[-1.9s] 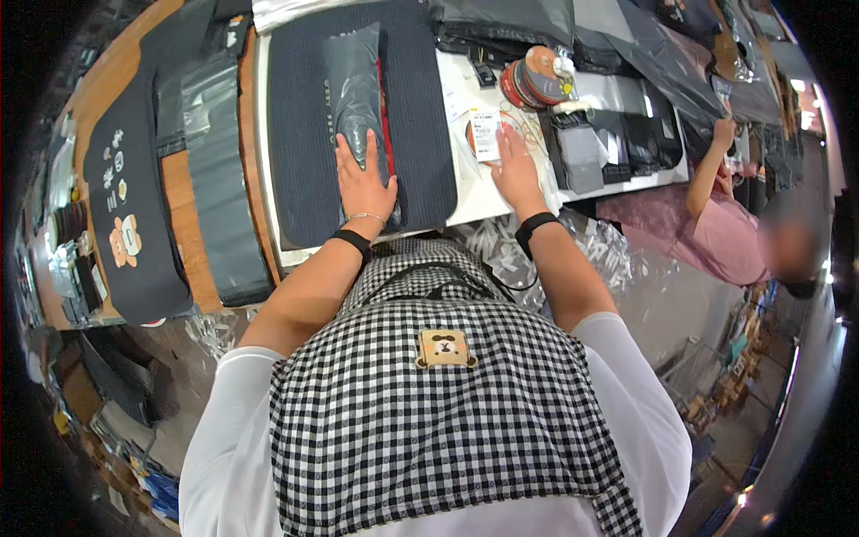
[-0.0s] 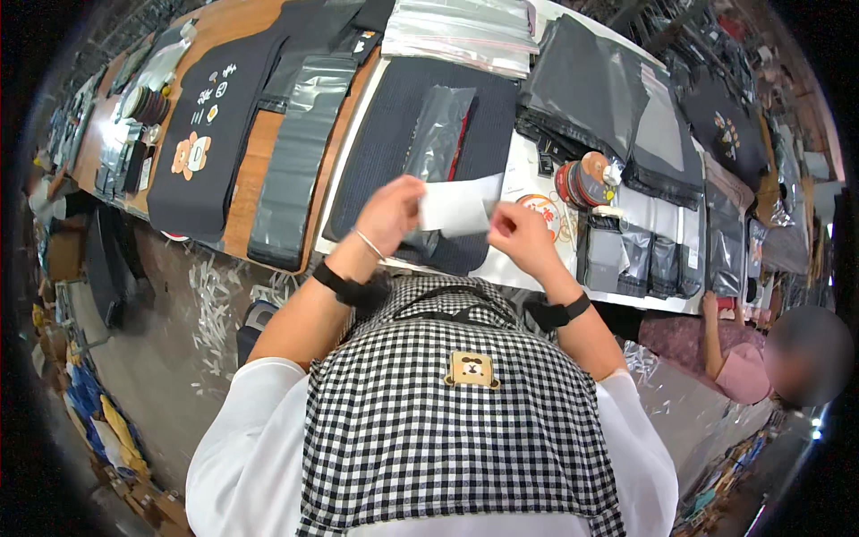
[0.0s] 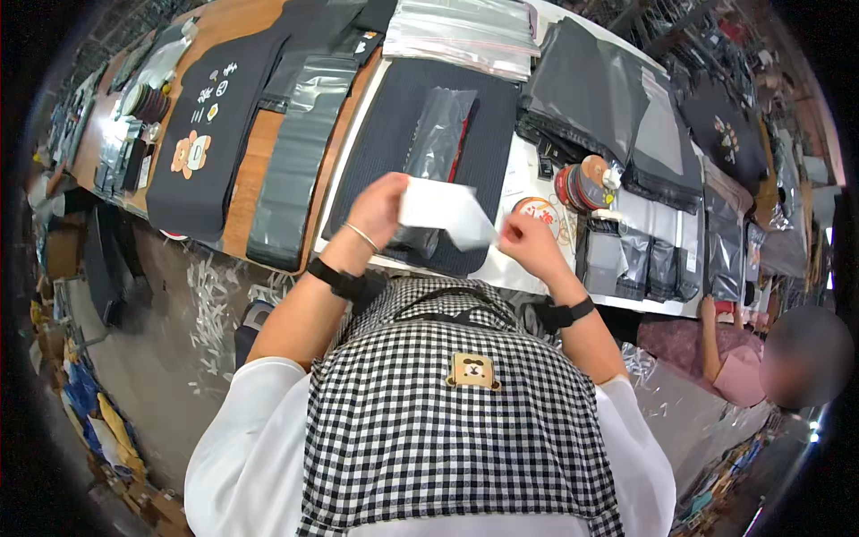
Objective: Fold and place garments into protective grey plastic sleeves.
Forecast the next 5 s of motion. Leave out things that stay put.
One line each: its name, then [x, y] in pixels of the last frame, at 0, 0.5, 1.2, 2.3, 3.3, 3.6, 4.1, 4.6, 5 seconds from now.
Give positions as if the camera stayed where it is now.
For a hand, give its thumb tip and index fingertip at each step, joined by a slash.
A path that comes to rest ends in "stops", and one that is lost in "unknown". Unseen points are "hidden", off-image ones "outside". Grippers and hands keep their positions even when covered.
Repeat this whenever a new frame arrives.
rolled package in grey plastic sleeve: [434, 157] [434, 157] [474, 150] [470, 5] hidden hidden hidden hidden hidden
white shipping label: [435, 204] [431, 178] [469, 181] [537, 105] hidden hidden hidden hidden hidden
label backing paper: [475, 231] [564, 300] hidden hidden hidden hidden hidden hidden hidden
dark ribbed mat with red banner print: [405, 153] [405, 153] [405, 153] [405, 153] [405, 153] [405, 153] [405, 153] [446, 143] [448, 143]
left hand: [408, 179]/[416, 179] [451, 229]/[443, 190] [477, 140]/[453, 125] [332, 33]/[359, 25] [395, 84]/[406, 72] [409, 164]/[415, 151] [394, 244]/[419, 231] [386, 237]/[389, 235] [371, 232]/[369, 220]
right hand: [503, 245]/[515, 243] [552, 308]/[555, 310] [512, 245]/[522, 229] [589, 194]/[572, 179] [486, 173]/[475, 166] [484, 199]/[482, 191] [506, 266]/[510, 258] [514, 193]/[509, 188] [495, 195]/[501, 193]

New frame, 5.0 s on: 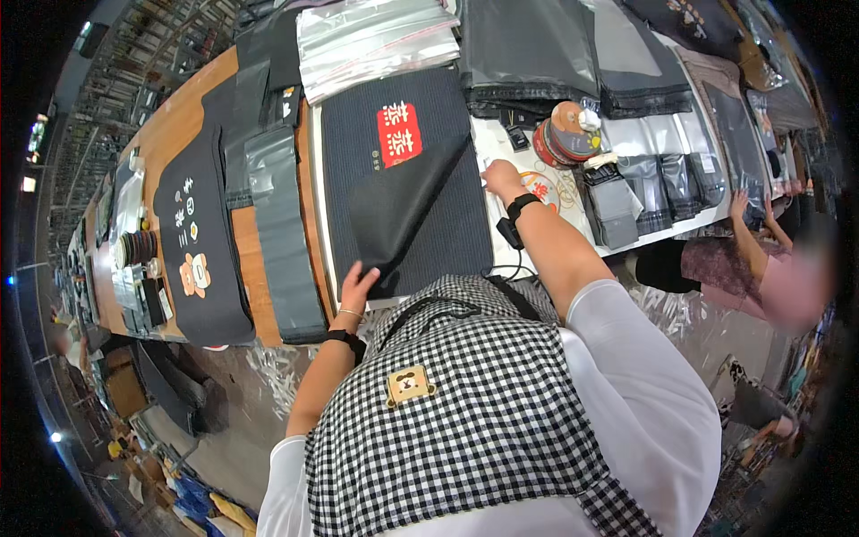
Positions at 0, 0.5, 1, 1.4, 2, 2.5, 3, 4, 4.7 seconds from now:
white shipping label with blue print: [483, 166] [537, 178] stops
small black packet: hidden hidden [599, 173] [597, 167] [595, 165] [526, 186] [447, 212] stops
left hand: [381, 275]/[375, 264] [400, 299]/[398, 265] [397, 296]/[398, 260] [396, 293]/[399, 259] [388, 285]/[400, 262] [383, 282]/[399, 261] [389, 295]/[398, 263] [393, 293]/[394, 272] [390, 294]/[394, 277]
right hand: [484, 181]/[489, 177] [545, 224]/[547, 229] [616, 192]/[612, 182] [606, 180]/[605, 176] [603, 170]/[602, 169] [493, 194]/[495, 167] [475, 284]/[457, 258] [474, 274]/[464, 263] [474, 281]/[466, 271]

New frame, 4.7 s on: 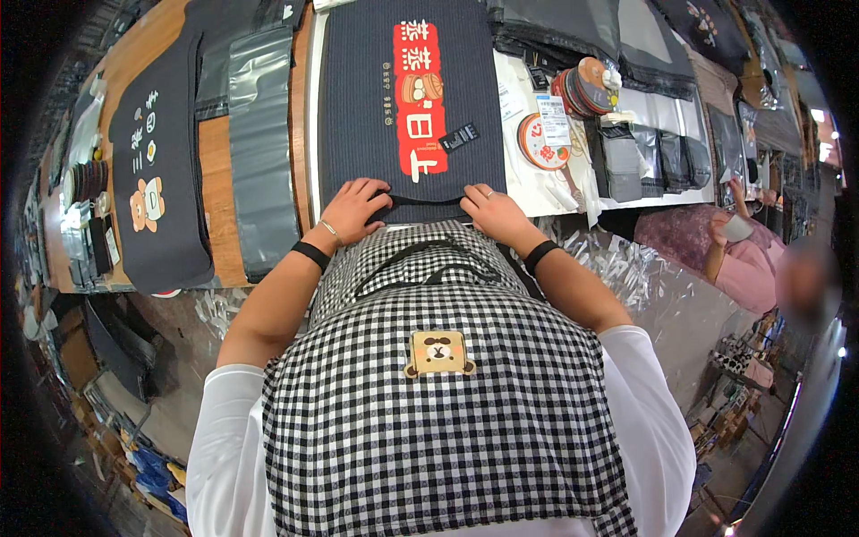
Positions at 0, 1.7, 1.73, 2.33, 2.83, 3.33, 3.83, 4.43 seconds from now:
left hand: [380, 224]/[387, 205] [386, 217]/[413, 204] [387, 218]/[412, 203] [388, 191]/[392, 185] [387, 187]/[393, 170] [383, 210]/[392, 196] [390, 202]/[393, 187] [390, 176]/[385, 165]
right hand: [475, 216]/[468, 204] [473, 203]/[468, 191] [472, 203]/[468, 189] [472, 199]/[468, 184] [472, 176]/[467, 164] [471, 202]/[467, 193] [468, 195]/[466, 189] [463, 175]/[468, 172]

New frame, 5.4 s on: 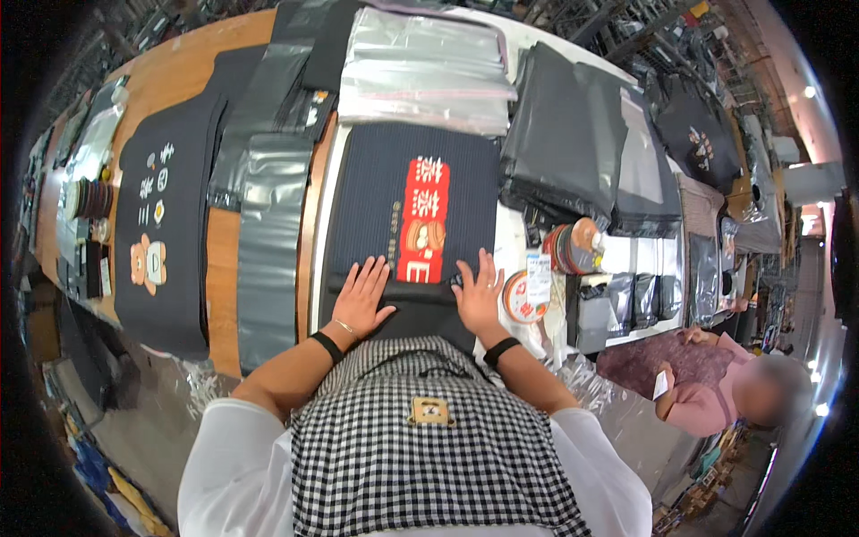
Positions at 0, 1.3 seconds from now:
dark ribbed mat with red banner print: [416, 235] [423, 187]
left hand: [395, 307]/[386, 265] [386, 209]/[406, 175]
right hand: [457, 287]/[463, 263] [450, 208]/[443, 182]

